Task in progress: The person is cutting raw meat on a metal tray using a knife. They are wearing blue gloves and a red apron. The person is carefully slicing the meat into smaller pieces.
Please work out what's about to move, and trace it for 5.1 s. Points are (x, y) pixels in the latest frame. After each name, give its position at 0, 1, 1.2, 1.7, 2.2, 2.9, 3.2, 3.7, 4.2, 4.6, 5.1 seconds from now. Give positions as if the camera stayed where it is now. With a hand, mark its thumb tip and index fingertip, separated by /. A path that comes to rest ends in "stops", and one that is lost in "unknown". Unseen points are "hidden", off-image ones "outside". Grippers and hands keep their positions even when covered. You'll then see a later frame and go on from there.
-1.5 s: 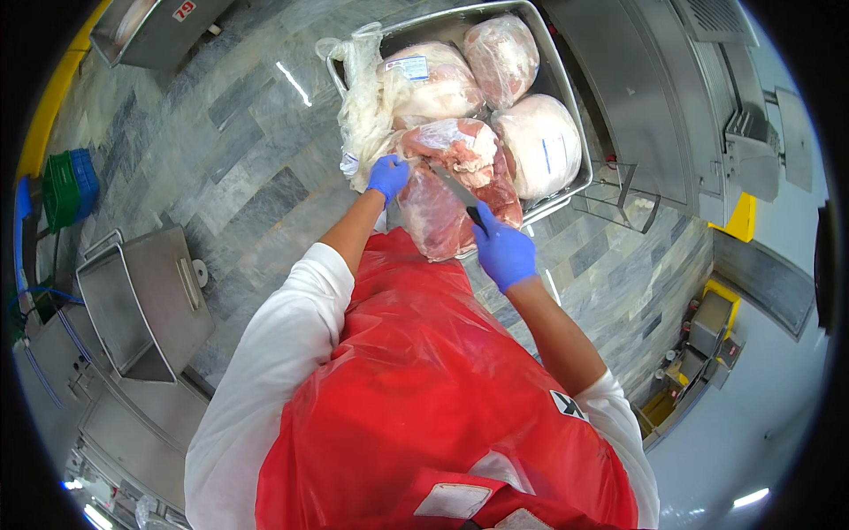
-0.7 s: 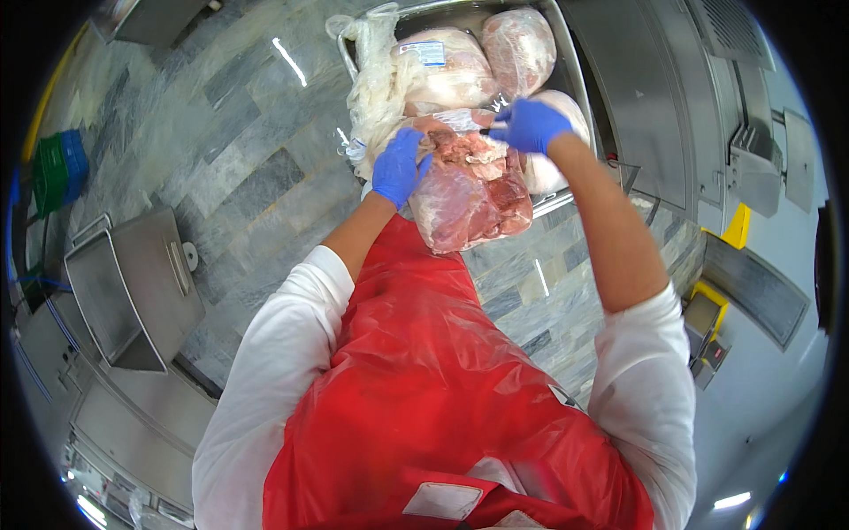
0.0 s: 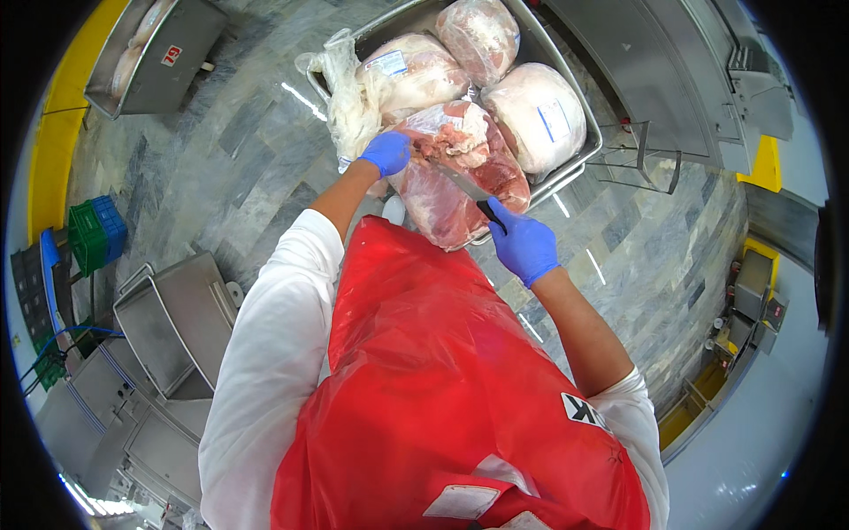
black-handled knife: (474, 192) (432, 200) (433, 191) (449, 193) (446, 131) (461, 197) (459, 197) (473, 179) (473, 191) (477, 202) (459, 172)
left hand: (410, 149)/(411, 148) (400, 153)/(397, 158) (399, 154)/(395, 157) (415, 155)/(425, 147) (412, 160)/(410, 163) (401, 151)/(399, 155) (400, 148)/(394, 152) (417, 148)/(414, 149) (413, 153)/(410, 158) (422, 156)/(410, 163) (418, 154)/(416, 161)
right hand: (492, 225)/(491, 201) (434, 244)/(446, 220) (438, 240)/(450, 217) (454, 231)/(461, 213) (456, 122)/(484, 118) (466, 233)/(472, 210) (468, 228)/(474, 207) (493, 200)/(497, 194) (483, 222)/(488, 206) (485, 236)/(493, 213) (491, 193)/(489, 182)

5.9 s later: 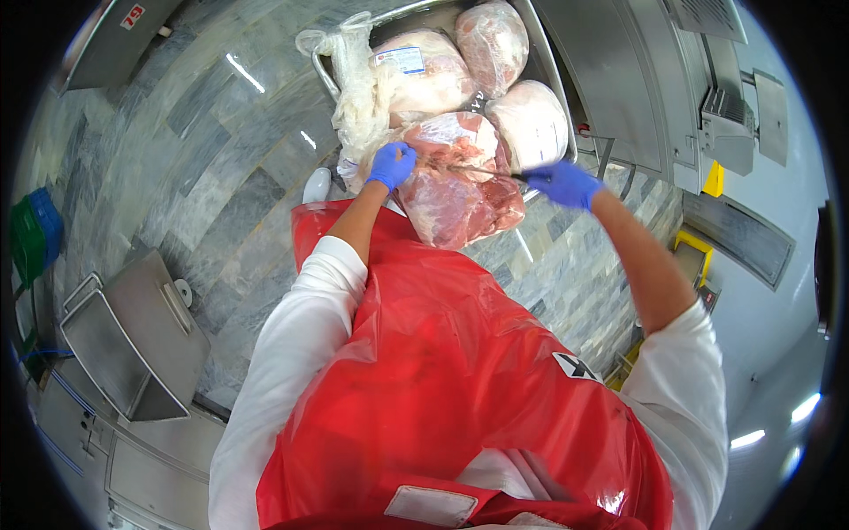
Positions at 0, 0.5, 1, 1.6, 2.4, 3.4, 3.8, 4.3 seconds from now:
black-handled knife: (496, 172) (479, 195) (458, 212) (445, 220) (476, 208) (473, 166) (486, 150) (490, 154)
left hand: (413, 150)/(411, 156) (416, 152)/(414, 154) (416, 148)/(412, 159) (396, 150)/(388, 151) (422, 164)/(412, 156) (420, 177)/(417, 180) (412, 170)/(405, 177) (407, 155)/(409, 164)
right hand: (523, 186)/(523, 180) (499, 214)/(492, 204) (460, 252)/(466, 226) (451, 266)/(461, 239) (494, 252)/(487, 222) (507, 172)/(499, 171) (520, 142)/(501, 139) (525, 150)/(513, 147)

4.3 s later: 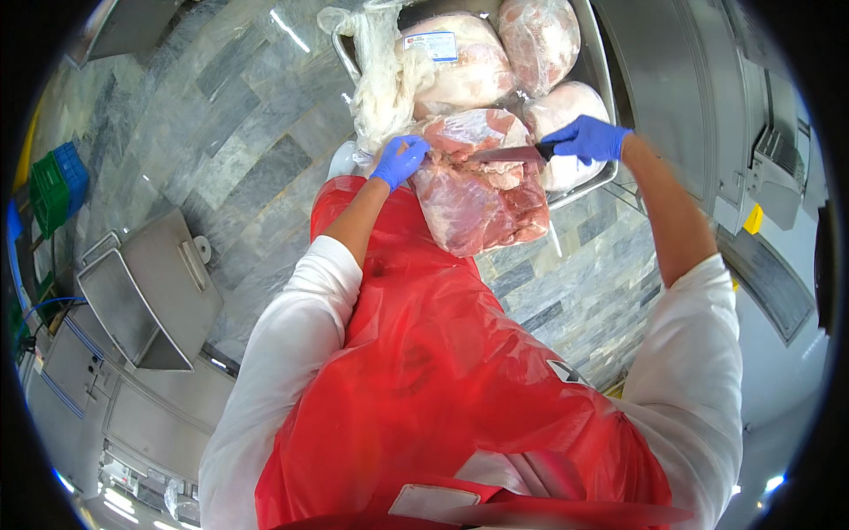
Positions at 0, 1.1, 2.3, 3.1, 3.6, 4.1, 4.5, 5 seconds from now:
black-handled knife: (517, 155) (505, 177) (483, 208) (501, 250) (499, 218) (495, 225) (498, 209) (478, 207)
left hand: (428, 146)/(430, 155) (445, 180)/(441, 178) (429, 160)/(422, 165) (431, 176)/(429, 157) (417, 176)/(434, 160) (416, 166)/(425, 145) (422, 167)/(432, 146) (408, 181)/(426, 145)
right hand: (555, 157)/(543, 150) (547, 195)/(535, 174) (488, 247)/(491, 223) (516, 290)/(517, 268) (505, 260)/(507, 237) (494, 269)/(504, 251) (505, 245)/(509, 226) (479, 250)/(489, 230)

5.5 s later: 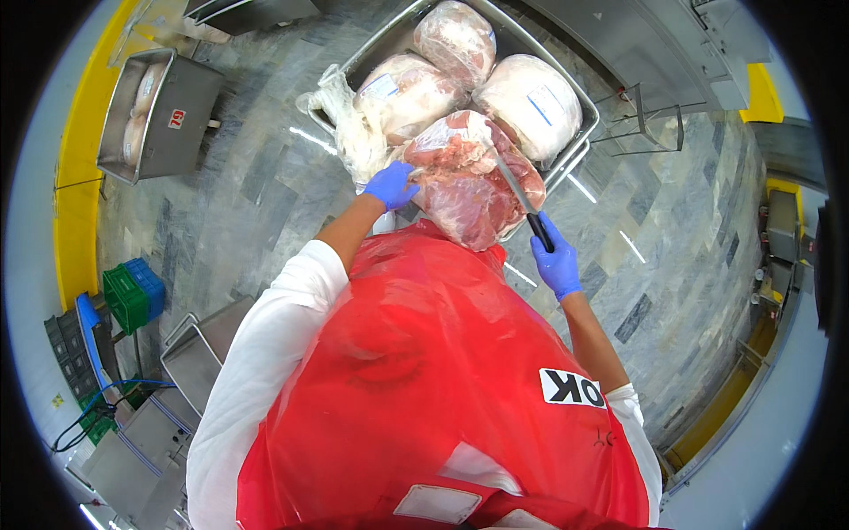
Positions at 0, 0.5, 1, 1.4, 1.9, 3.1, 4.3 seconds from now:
black-handled knife: (517, 192) (485, 201) (469, 178) (473, 194) (472, 190) (526, 203) (580, 200)
left hand: (417, 191)/(412, 172) (423, 166)/(422, 169) (419, 163)/(421, 166) (407, 158)/(410, 161) (417, 177)/(414, 179) (421, 177)/(417, 164) (435, 192)/(410, 173)
right hand: (534, 239)/(541, 214) (516, 238)/(514, 214) (488, 203)/(483, 191) (491, 228)/(487, 209) (500, 220)/(495, 199) (554, 230)/(563, 234) (600, 241)/(607, 239)

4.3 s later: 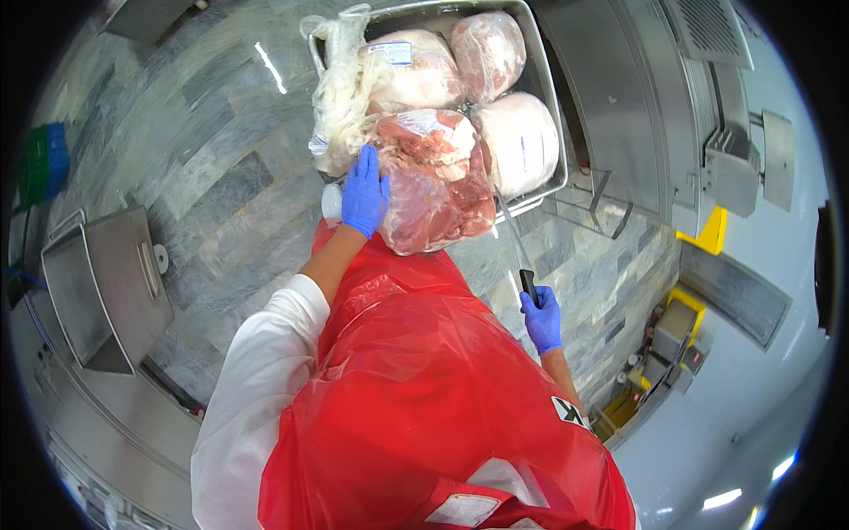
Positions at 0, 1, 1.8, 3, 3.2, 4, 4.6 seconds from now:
black-handled knife: (519, 249) (446, 105) (456, 126) (470, 113) (442, 115) (456, 116) (468, 105)
left hand: (387, 179)/(373, 149) (424, 193)/(393, 178) (427, 199)/(397, 182) (414, 188)/(382, 179) stops
right hand: (521, 293)/(528, 293) (490, 93)/(468, 84) (495, 143)/(480, 119) (524, 110)/(498, 96) (484, 102)/(459, 94) (493, 118)/(474, 105) (519, 103)/(492, 87)

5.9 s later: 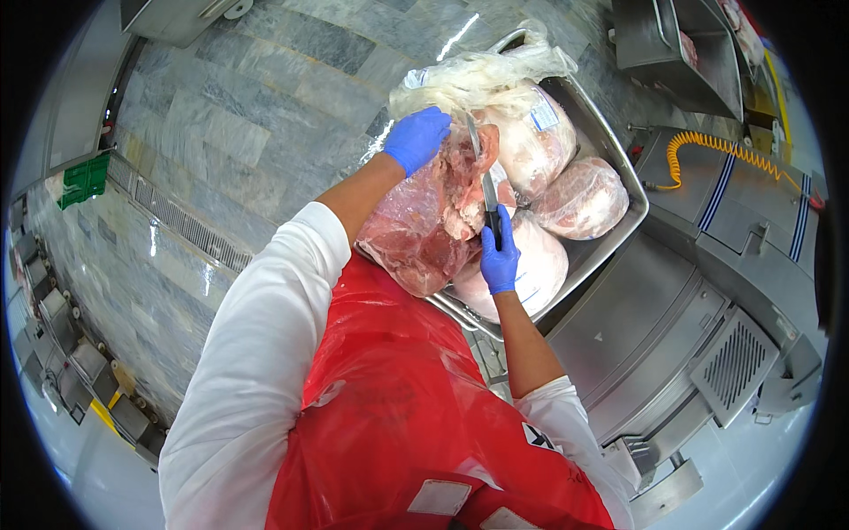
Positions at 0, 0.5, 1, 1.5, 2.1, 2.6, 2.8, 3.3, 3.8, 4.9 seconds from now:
black-handled knife: (487, 185) (490, 183) (488, 183) (522, 283) (514, 283) (530, 281) (522, 232) (509, 175) (495, 208) (503, 156)
left hand: (448, 132)/(443, 127) (436, 145)/(435, 130) (434, 187)/(428, 148) (487, 182)/(501, 156) (517, 177)/(493, 151) (421, 131)/(417, 117) (399, 171)/(387, 144) (401, 183)/(389, 153) (402, 182)/(387, 152) (404, 190)/(389, 158)
right hand: (485, 229)/(502, 206) (486, 226)/(503, 206) (485, 229)/(499, 208) (518, 325)/(534, 310) (506, 322)/(525, 308) (528, 330)/(548, 307) (537, 295)/(550, 263) (555, 196)/(548, 182) (494, 251)/(512, 226) (545, 165)/(543, 157)

